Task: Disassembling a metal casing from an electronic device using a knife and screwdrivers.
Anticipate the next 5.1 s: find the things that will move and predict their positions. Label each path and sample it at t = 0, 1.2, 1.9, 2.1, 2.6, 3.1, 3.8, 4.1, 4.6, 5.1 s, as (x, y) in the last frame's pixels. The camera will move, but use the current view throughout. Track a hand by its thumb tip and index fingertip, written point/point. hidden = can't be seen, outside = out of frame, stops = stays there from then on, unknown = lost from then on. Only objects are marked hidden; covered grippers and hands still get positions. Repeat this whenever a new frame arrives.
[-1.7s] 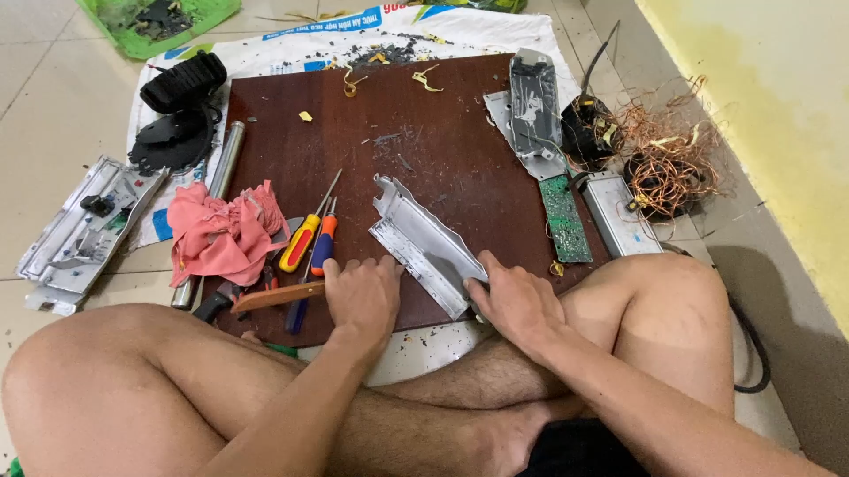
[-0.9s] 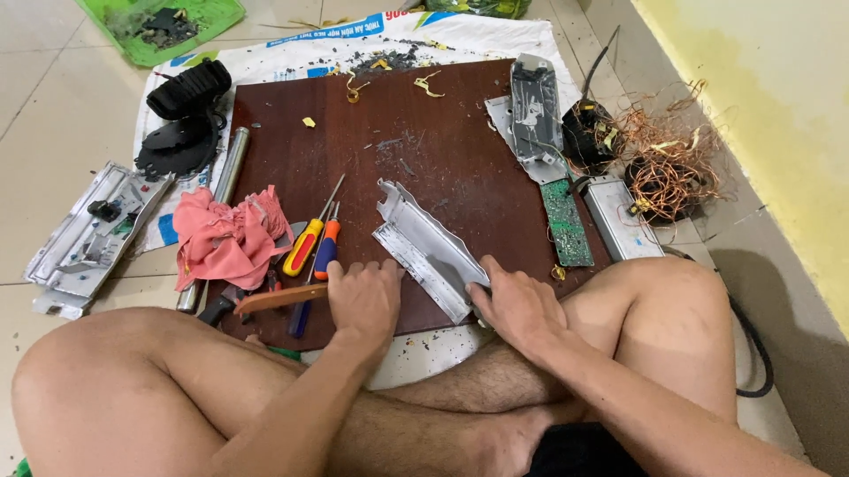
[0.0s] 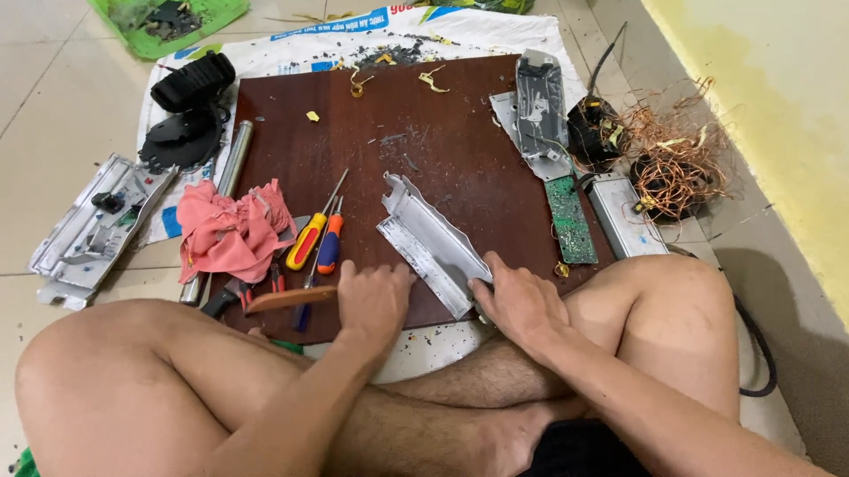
wooden-handled knife: (322, 293) (338, 310) (347, 300) (356, 285) (355, 320) (356, 297) (333, 296) (330, 299) (336, 298) (324, 299)
left hand: (412, 277)/(397, 285) (423, 294)/(413, 303) (416, 300)/(412, 310) (418, 295)/(415, 304) (420, 304)/(420, 311) (418, 293)/(420, 302) (401, 273)/(403, 269) (391, 267)/(392, 269) (405, 281)/(408, 281) (385, 269)/(388, 272)

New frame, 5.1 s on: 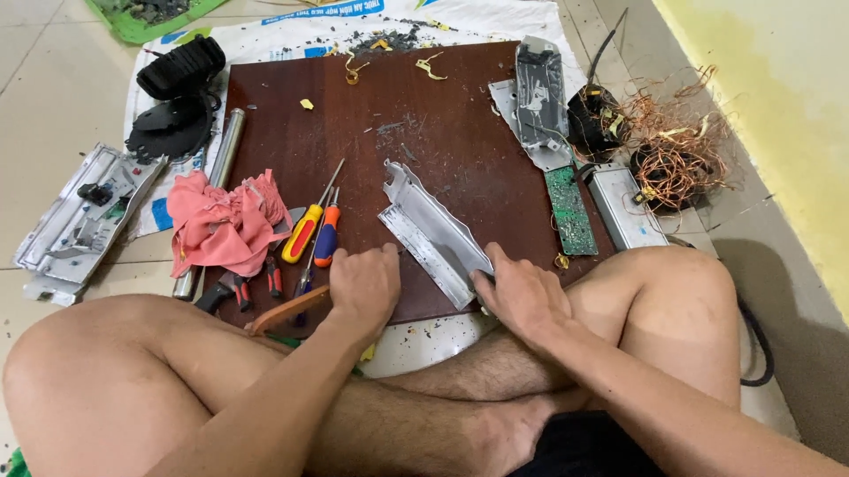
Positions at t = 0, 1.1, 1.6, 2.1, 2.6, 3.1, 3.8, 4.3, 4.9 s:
wooden-handled knife: (318, 295) (310, 276) (305, 267) (308, 264) (302, 259) (298, 264) (303, 277) (315, 284) (285, 280)
left hand: (381, 264)/(384, 268) (359, 241)/(363, 246) (364, 239)/(365, 244) (364, 241)/(367, 245) (362, 233)/(361, 236) (352, 235)/(356, 242) (359, 242)/(360, 244) (367, 246)/(370, 256) (350, 246)/(353, 252)

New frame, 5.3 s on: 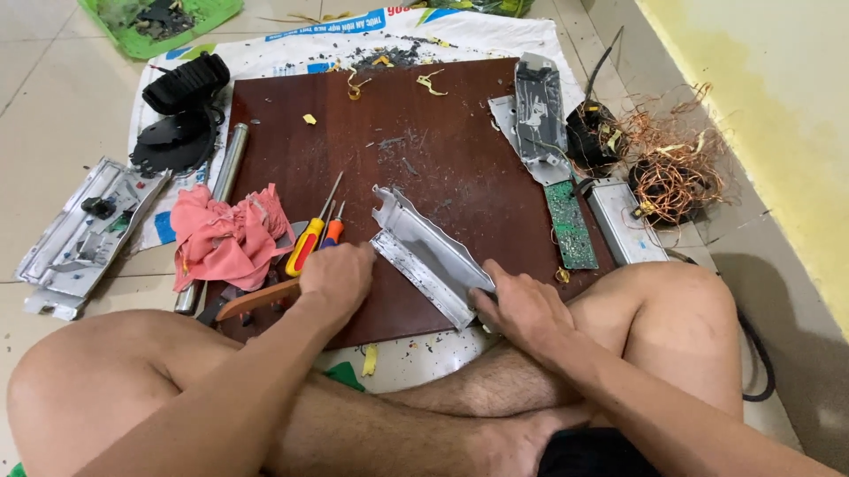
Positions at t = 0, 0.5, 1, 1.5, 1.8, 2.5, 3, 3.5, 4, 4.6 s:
bent open silver metal casing: (431, 256) (430, 257) (431, 257) (432, 256) (428, 255) (429, 255) (429, 256) (429, 254) (431, 255) (469, 220)
wooden-handled knife: (287, 289) (284, 294) (282, 293) (281, 290) (289, 289) (276, 289) (280, 290) (291, 292) (312, 305) (297, 308)
left hand: (351, 263)/(356, 267) (349, 263)/(351, 267) (359, 261)/(348, 270) (364, 254)/(348, 262) (358, 266)/(362, 268) (342, 263)/(346, 264) (345, 264)/(352, 267) (351, 258)/(350, 261) (372, 277)/(376, 285) (397, 269)/(378, 277)
right hand: (477, 293)/(491, 287) (477, 295)/(491, 289) (477, 295)/(490, 288) (477, 293)/(491, 287) (474, 292)/(489, 287) (473, 292)/(487, 286) (474, 293)/(488, 287) (473, 295)/(486, 288) (475, 291)/(488, 284) (500, 272)/(511, 271)

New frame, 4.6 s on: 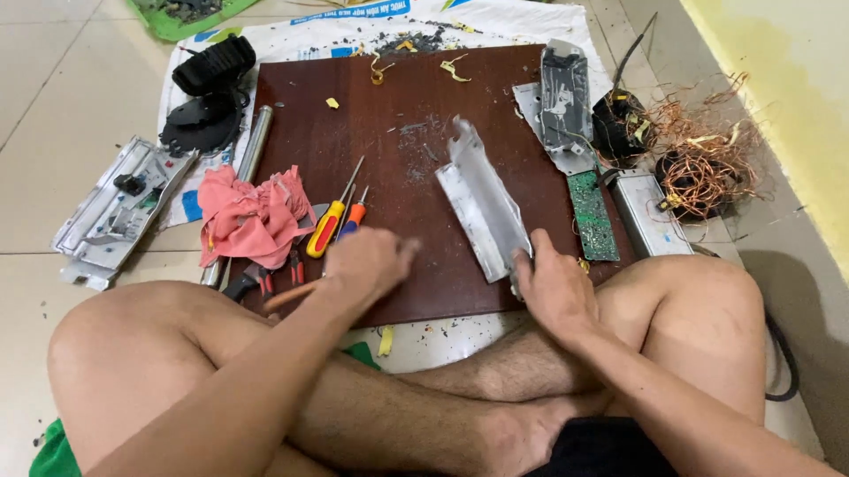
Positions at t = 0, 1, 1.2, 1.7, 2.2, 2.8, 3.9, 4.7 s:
bent open silver metal casing: (483, 205) (462, 239) (462, 219) (463, 228) (456, 240) stops
wooden-handled knife: (310, 288) (334, 271) (334, 271) (334, 271) (334, 271) hidden (320, 292) (322, 294)
pink cloth: (253, 216) (366, 224) (405, 237) (397, 236) (217, 158) (202, 176) stops
left hand: (408, 253)/(389, 261) (382, 219)/(388, 198) (457, 272)/(471, 262) (444, 263)/(454, 262) (222, 174)/(162, 179) (338, 268)/(334, 258) (399, 254)/(386, 265) (404, 254)/(388, 263)
right hand: (513, 259)/(524, 258) (506, 279)/(516, 271) (511, 274)/(518, 267) (506, 276)/(513, 267) stops

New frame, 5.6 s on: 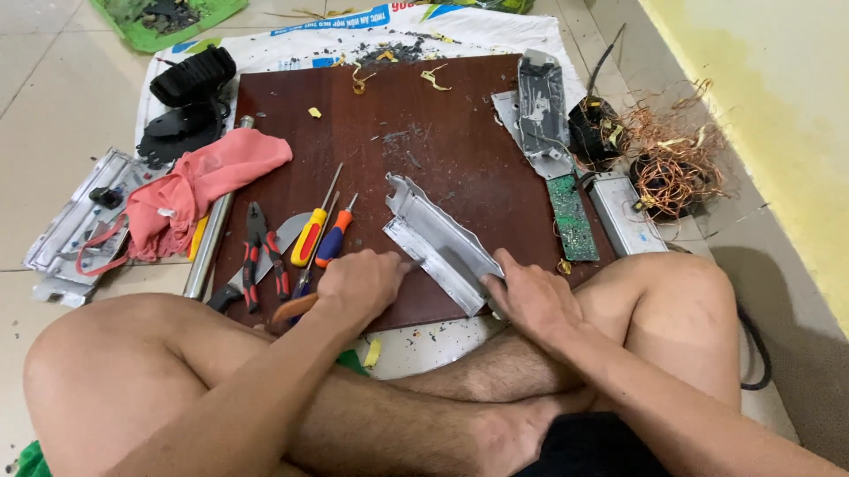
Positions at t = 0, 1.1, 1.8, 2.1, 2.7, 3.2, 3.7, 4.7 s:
wooden-handled knife: (309, 303) (310, 262) (316, 274) (321, 285) (326, 301) (310, 292) (310, 300) (311, 288)
left hand: (403, 269)/(384, 275) (386, 255)/(371, 257) (378, 255)/(378, 268) (390, 261)/(383, 272) (406, 265)/(386, 281) (368, 253)/(364, 253) (385, 265)/(376, 271) (398, 258)/(383, 262)

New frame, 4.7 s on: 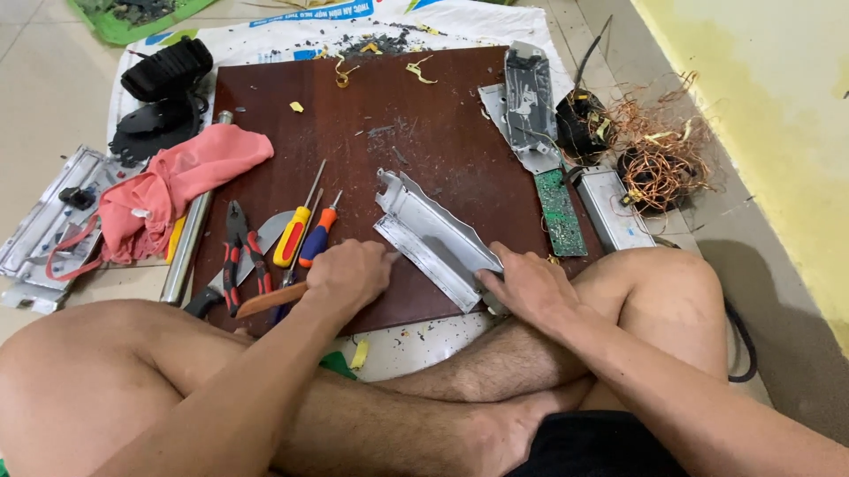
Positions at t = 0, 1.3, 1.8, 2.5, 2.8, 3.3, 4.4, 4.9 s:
bent open silver metal casing: (438, 240) (435, 239) (437, 238) (434, 239) (432, 237) (453, 226) (449, 232) (443, 266)
wooden-handled knife: (297, 291) (299, 281) (298, 284) (311, 297) (305, 304) (300, 295) (291, 301) (285, 261)
left hand: (387, 259)/(372, 262) (393, 262)/(376, 267) (389, 261)/(373, 269) (401, 272)/(385, 282) (385, 271)/(376, 278) (372, 250)/(368, 259) (360, 268)/(367, 267) (365, 266)/(363, 273)
right hand: (483, 274)/(490, 258) (482, 274)/(491, 260) (482, 273)/(491, 261) (479, 271)/(489, 255) (478, 273)/(486, 258) (417, 273)/(437, 290) (488, 231)/(471, 208) (470, 270)/(465, 245)

